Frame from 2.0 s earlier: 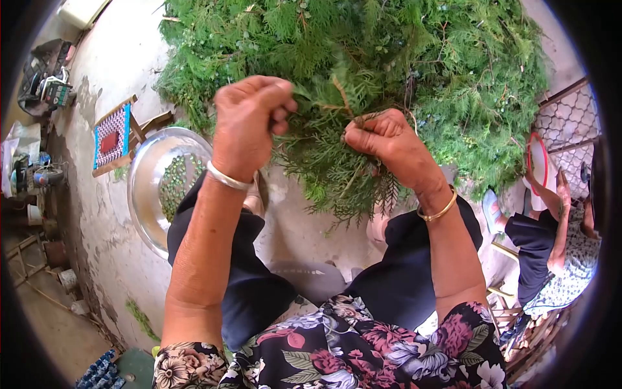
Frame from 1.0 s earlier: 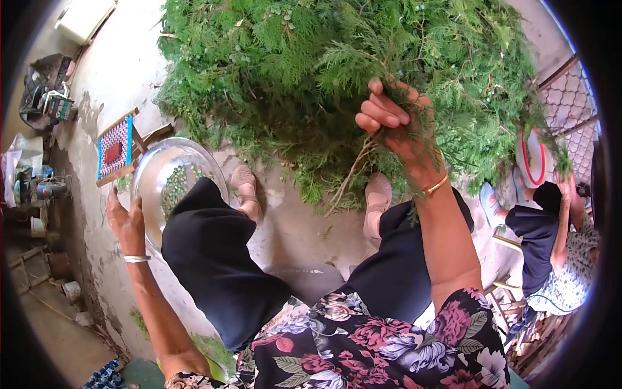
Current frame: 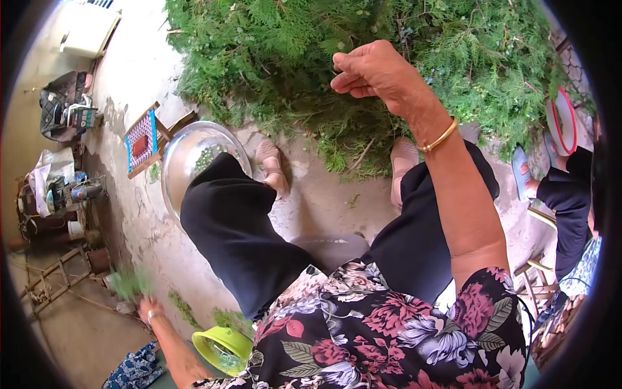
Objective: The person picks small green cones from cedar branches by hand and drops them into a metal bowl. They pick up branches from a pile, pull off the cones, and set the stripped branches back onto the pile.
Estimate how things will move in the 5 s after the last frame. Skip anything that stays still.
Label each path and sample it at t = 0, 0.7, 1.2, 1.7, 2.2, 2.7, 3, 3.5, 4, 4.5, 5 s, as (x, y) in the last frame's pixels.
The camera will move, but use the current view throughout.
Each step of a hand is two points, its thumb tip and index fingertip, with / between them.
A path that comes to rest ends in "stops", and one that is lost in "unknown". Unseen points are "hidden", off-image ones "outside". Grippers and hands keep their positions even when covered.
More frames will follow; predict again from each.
forked cedar branch with thick stem: (369, 131) (369, 131) (375, 116) (392, 88) (302, 67) (248, 88) (230, 81) (278, 44) (278, 65) (256, 71) (254, 73)
left hand: (145, 297)/(149, 297) (208, 137)/(205, 126) (373, 160)/(369, 165) (358, 126)/(358, 129) (285, 130)/(286, 123) (264, 178)/(261, 170) (302, 209)/(293, 189) (288, 67)/(289, 75) (261, 53)/(267, 67) (265, 60)/(278, 60) (288, 65)/(291, 58)
right hand: (335, 58)/(338, 75) (370, 32)/(367, 46) (387, 22)/(378, 34) (410, 30)/(405, 41) (381, 37)/(381, 51) (340, 80)/(365, 113) (314, 68)/(299, 79) (331, 70)/(332, 57) (316, 88)/(313, 73) (311, 106)/(304, 87) (313, 86)/(323, 56)

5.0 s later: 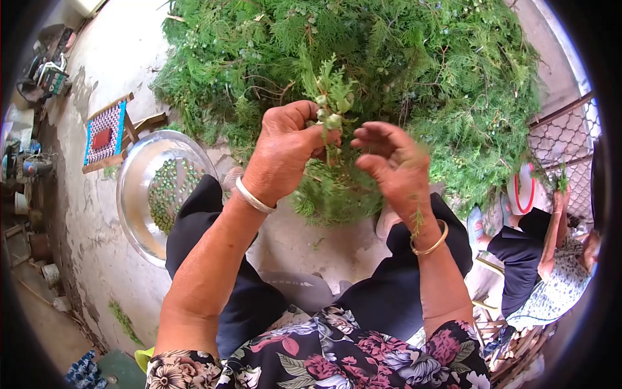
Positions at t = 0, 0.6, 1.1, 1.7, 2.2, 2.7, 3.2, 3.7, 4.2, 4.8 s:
forked cedar branch with thick stem: (336, 151) (356, 153) (350, 152) (349, 157) (359, 158) (352, 161) (351, 162) (357, 156) (367, 156) (353, 163)
handful of small green cones: hidden hidden hidden hidden (312, 147) (287, 119) (306, 133) (328, 149) (341, 157) (330, 161)
left hand: (336, 129)/(338, 119) (337, 127)/(345, 125) (308, 103)/(311, 98) (327, 117)/(325, 112) (319, 110)/(323, 128) (292, 98)/(297, 102) (352, 139)/(346, 139) (335, 123)/(340, 130) (371, 156)/(365, 157) (353, 150)/(351, 147)
right hand: (353, 159)/(366, 126) (380, 136)/(371, 151) (378, 136)/(368, 155) (358, 146)/(351, 160) (387, 143)/(381, 160) (381, 148)/(373, 164) (366, 140)/(359, 158) (381, 143)/(369, 165) (375, 136)/(367, 146) (362, 142)/(357, 154)

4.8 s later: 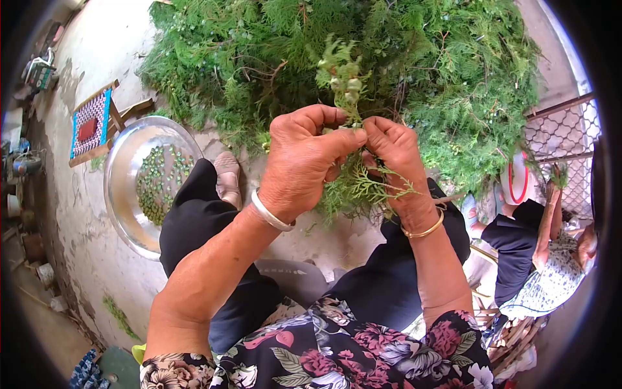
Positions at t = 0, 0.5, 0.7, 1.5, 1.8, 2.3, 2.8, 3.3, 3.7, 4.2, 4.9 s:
forked cedar branch with thick stem: (355, 146) (358, 144) (354, 145) (355, 148) (359, 152) (324, 152) (341, 147) (341, 150) (341, 153) (348, 158) (348, 161)
handful of small green cones: (330, 144) (319, 148) (297, 136) (208, 93) hidden hidden hidden hidden hidden hidden hidden
left hand: (355, 132)/(352, 129) (338, 124)/(345, 114) (329, 105)/(327, 92) (216, 53)/(222, 43) (142, 166)/(129, 151) (291, 143)/(290, 128) (322, 131)/(316, 118) (332, 134)/(320, 121) (332, 144)/(327, 135) (322, 139)/(330, 142) (317, 116)/(311, 123)
right hand: (364, 123)/(358, 137) (373, 122)/(367, 138) (364, 126)/(362, 144) (377, 131)/(370, 147) (383, 128)/(377, 145) (338, 151)/(341, 138) (356, 134)/(348, 152) (337, 146)/(340, 148) (343, 147)/(343, 135) (354, 144)/(355, 139) (362, 149)/(361, 146)

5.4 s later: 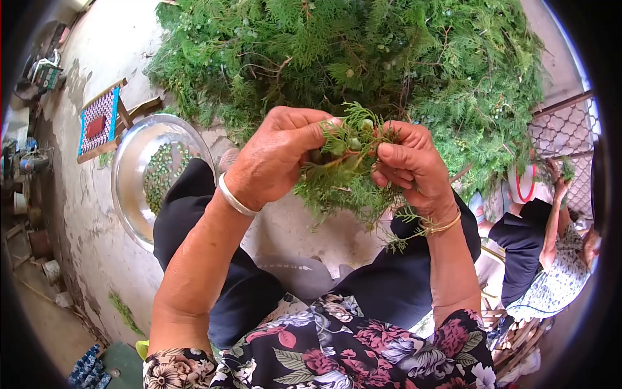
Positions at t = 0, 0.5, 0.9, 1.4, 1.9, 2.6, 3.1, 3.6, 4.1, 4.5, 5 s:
forked cedar branch with thick stem: (350, 165) (351, 163) (354, 161) (355, 167) (351, 171) (354, 172) (354, 170) (361, 183) (382, 162) (384, 160) (393, 156)
left hand: (335, 127)/(350, 132) (330, 134)/(351, 134) (337, 148)/(359, 136) (338, 148)/(354, 131) (344, 153)/(344, 152) (333, 157)/(332, 163) (285, 103)/(297, 114) (334, 147)/(329, 152) (151, 121)/(154, 122) (233, 139)/(233, 121) (351, 190)/(360, 183)
right hand: (381, 145)/(374, 145) (379, 146)/(366, 145) (382, 144)/(365, 148) (377, 152)/(366, 163) (363, 167)/(356, 173) (373, 162)/(371, 175) (384, 171)/(385, 178) (364, 166)/(365, 177) (422, 95)/(413, 105) (426, 85)/(415, 94) (424, 88)/(414, 97)

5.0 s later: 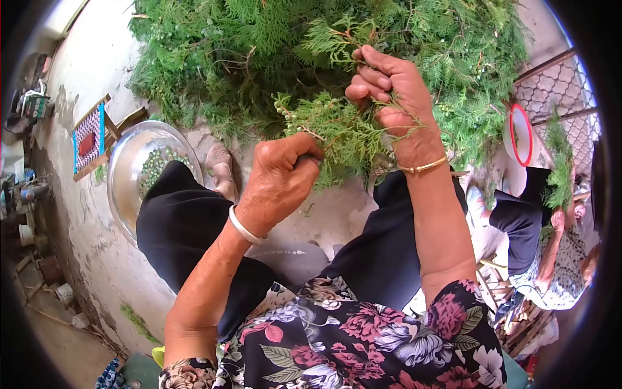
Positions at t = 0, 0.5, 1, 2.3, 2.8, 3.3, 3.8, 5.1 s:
forked cedar branch with thick stem: (350, 117) (345, 120) (347, 117) (271, 40) (282, 62) (299, 44) (274, 58) (289, 73)
left hand: (310, 158)/(319, 150) (122, 164)/(110, 152) (325, 125)/(322, 135) (289, 85)/(293, 95) (324, 142)/(320, 93) (213, 61)/(212, 53) (282, 82)/(272, 84) (274, 96)/(284, 94)
right hand: (370, 42)/(361, 54) (394, 37)/(386, 45) (374, 53)/(358, 78) (297, 90)/(309, 66) (311, 64)/(314, 69) (339, 54)/(340, 49) (312, 86)/(310, 67) (315, 84)/(318, 92)

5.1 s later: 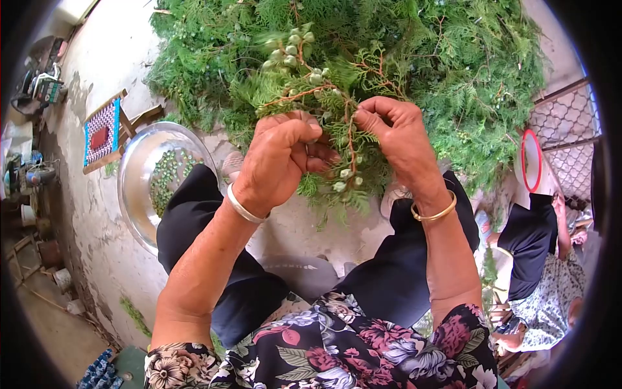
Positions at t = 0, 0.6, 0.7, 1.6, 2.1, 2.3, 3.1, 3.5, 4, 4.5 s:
forked cedar branch with thick stem: (330, 102) (325, 113) (327, 114) (337, 113) (339, 112) (340, 110) (340, 112) (345, 110) (367, 90) (336, 103)
left hand: (316, 127)/(325, 125) (320, 128)/(322, 122) (326, 128)/(327, 124) (330, 122)/(343, 125) (320, 126)/(335, 121) (316, 126)/(329, 125) (343, 144)/(340, 141) (334, 138)/(343, 130) (292, 118)/(296, 126) (341, 152)/(334, 143)
right hand: (354, 116)/(355, 123) (353, 126)/(354, 128) (352, 126)/(353, 128) (362, 120)/(362, 121) (367, 116)/(368, 117) (370, 113)/(373, 116) (369, 114)/(371, 116) (368, 115)/(373, 117) (386, 100)/(391, 111) (362, 113)/(367, 122)

